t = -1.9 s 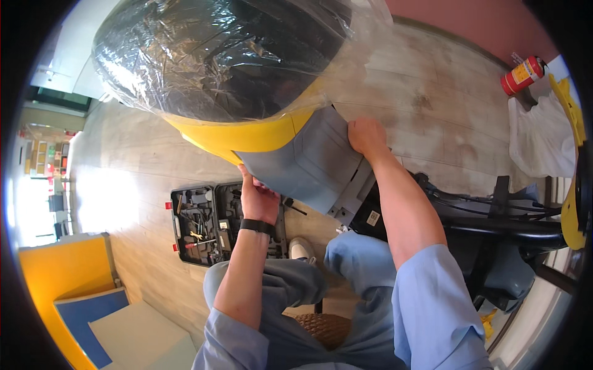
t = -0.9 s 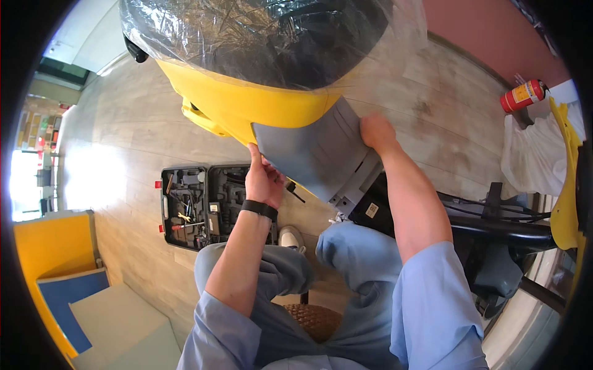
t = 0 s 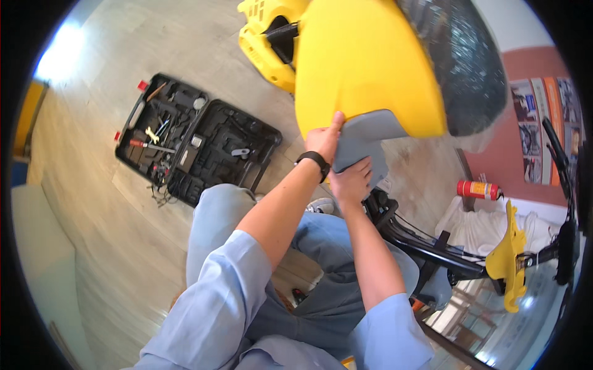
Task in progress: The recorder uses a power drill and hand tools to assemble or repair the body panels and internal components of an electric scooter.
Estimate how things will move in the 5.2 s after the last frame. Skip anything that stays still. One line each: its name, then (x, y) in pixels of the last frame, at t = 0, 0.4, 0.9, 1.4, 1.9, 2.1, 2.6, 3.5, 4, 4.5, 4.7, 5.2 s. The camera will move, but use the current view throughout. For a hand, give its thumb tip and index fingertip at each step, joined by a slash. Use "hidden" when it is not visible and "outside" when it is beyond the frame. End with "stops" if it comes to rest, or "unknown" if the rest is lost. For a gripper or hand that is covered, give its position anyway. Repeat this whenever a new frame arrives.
gray plastic scooter cover panel: (361, 143) (374, 139) (376, 141) (375, 143) (362, 155) (368, 158) (367, 148) (368, 151) (367, 152) (368, 156) (366, 155) (367, 150)
left hand: (340, 113)/(335, 134) (350, 114)/(347, 135) (348, 114)/(346, 138) (349, 154)/(347, 161) (345, 156)/(342, 162) (349, 154)/(345, 160) (328, 132)/(322, 129) (433, 58)/(455, 32) outside outside outside outside
right hand: (327, 170)/(371, 158) (337, 169)/(374, 154) (346, 179)/(373, 159) (348, 169)/(374, 156) (361, 145)/(359, 123) (366, 145)/(360, 125) (342, 139)/(344, 128) (324, 131)/(326, 124) (318, 129)/(319, 120) (323, 133)/(324, 128) (323, 134)/(323, 130) (331, 133)/(333, 133)

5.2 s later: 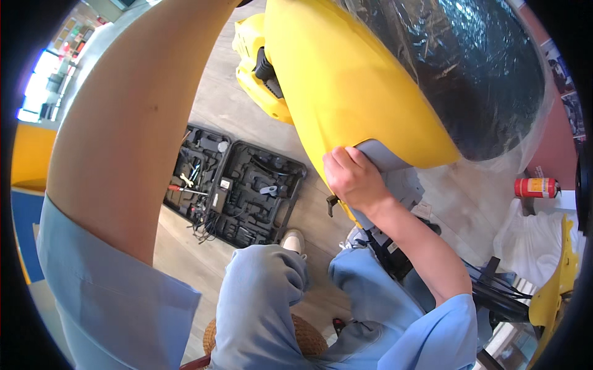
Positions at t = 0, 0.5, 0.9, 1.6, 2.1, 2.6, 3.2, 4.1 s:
gray plastic scooter cover panel: (389, 178) (373, 181) (357, 164) (367, 157) (379, 161) (383, 169) (416, 195) (416, 195)
left hand: outside outside (321, 167)/(323, 166) (332, 144)/(330, 147) (337, 147)/(334, 150) (336, 145)/(338, 148) (354, 129)/(319, 81) (416, 170)/(424, 165)
right hand: (333, 170)/(337, 168) (408, 179)/(410, 181) (405, 135)/(399, 130) (400, 129)/(394, 135) (415, 119)/(405, 122) (446, 102)/(434, 90) (434, 122)/(431, 111) (457, 116)/(452, 109)

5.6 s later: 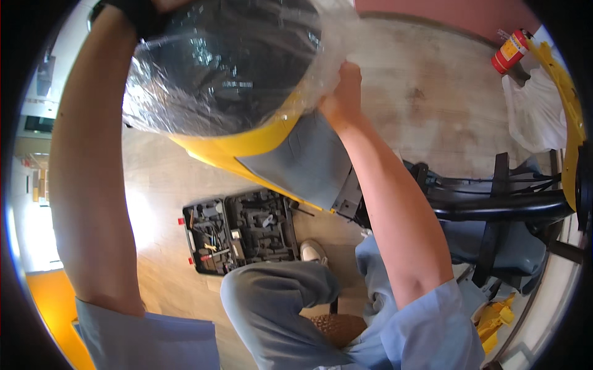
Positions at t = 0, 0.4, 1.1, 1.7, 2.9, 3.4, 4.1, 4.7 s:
gray plastic scooter cover panel: (308, 165) (308, 165) (314, 174) (319, 163) (334, 155) (337, 156) (342, 153) (302, 157)
left hand: outside outside (195, 161)/(196, 160) (341, 199)/(337, 186) (351, 197)/(330, 188) (356, 199)/(330, 192) (305, 197)/(299, 196) (279, 178)/(264, 169)
right hand: (306, 76)/(315, 58) (312, 69)/(316, 54) (342, 142)/(358, 141) (357, 193)/(375, 175) (382, 160)/(382, 168) (382, 161)/(384, 168) (382, 161)/(383, 170) (381, 167)/(383, 175)

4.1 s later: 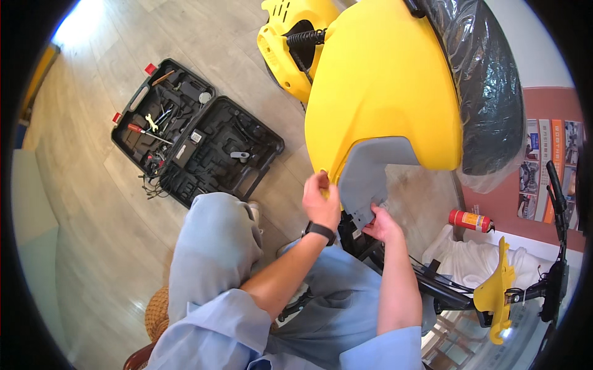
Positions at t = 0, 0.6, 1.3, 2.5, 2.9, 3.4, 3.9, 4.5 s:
gray plastic scooter cover panel: (366, 178) (377, 166) (380, 156) (378, 160) (376, 158) (375, 163) (361, 174) (373, 168)
left hand: (335, 184)/(326, 177) (369, 166)/(362, 146) (370, 145)/(359, 145) (368, 136)/(357, 144) (368, 135)/(356, 144) (367, 143)/(358, 146) (333, 109)/(332, 115) (296, 121)/(298, 133)
right hand: (372, 204)/(363, 208) (368, 206)/(361, 211) (395, 167)/(400, 155) (406, 155)/(399, 151) (405, 153)/(398, 150) (401, 159)/(400, 155) (387, 172)/(395, 162) (363, 301)/(372, 275)

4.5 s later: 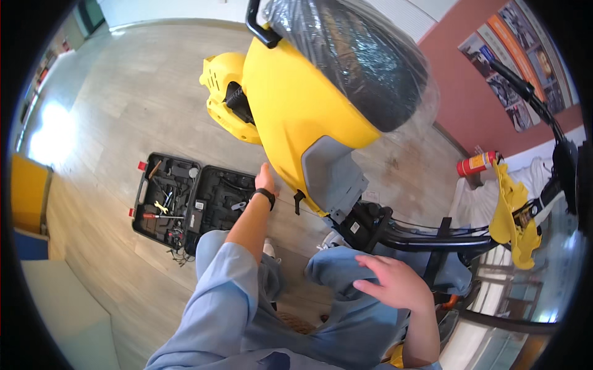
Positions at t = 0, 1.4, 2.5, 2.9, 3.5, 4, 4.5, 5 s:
left hand: (265, 160)/(274, 168) (277, 169)/(278, 177) (257, 186)/(241, 202) (260, 188)/(245, 205) (268, 193)/(254, 211) (272, 199)/(258, 218) (292, 216)/(271, 229) (309, 224)/(286, 234)
right hand: (357, 280)/(361, 256) (431, 294)/(439, 295) (429, 291)/(445, 290) (431, 292)/(447, 290) (364, 282)/(360, 277) (357, 255)/(357, 252) (361, 261)/(359, 259) (363, 265)/(362, 262)

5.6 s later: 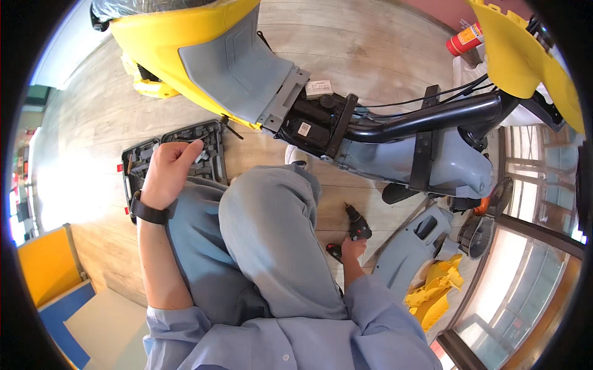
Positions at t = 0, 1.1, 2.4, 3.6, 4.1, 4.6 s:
black cordless power drill: (355, 232) (353, 229) (153, 306) (222, 233) (249, 249) (120, 236)
left hand: (198, 142)/(181, 164) (152, 182)/(142, 213) (177, 248)/(161, 244) (199, 302)/(195, 306) outside outside
right hand: (347, 236)/(357, 236) (348, 226)/(343, 226) (293, 165)/(228, 144) (248, 212)/(230, 227) (269, 224)/(254, 239) (146, 208)/(154, 232)

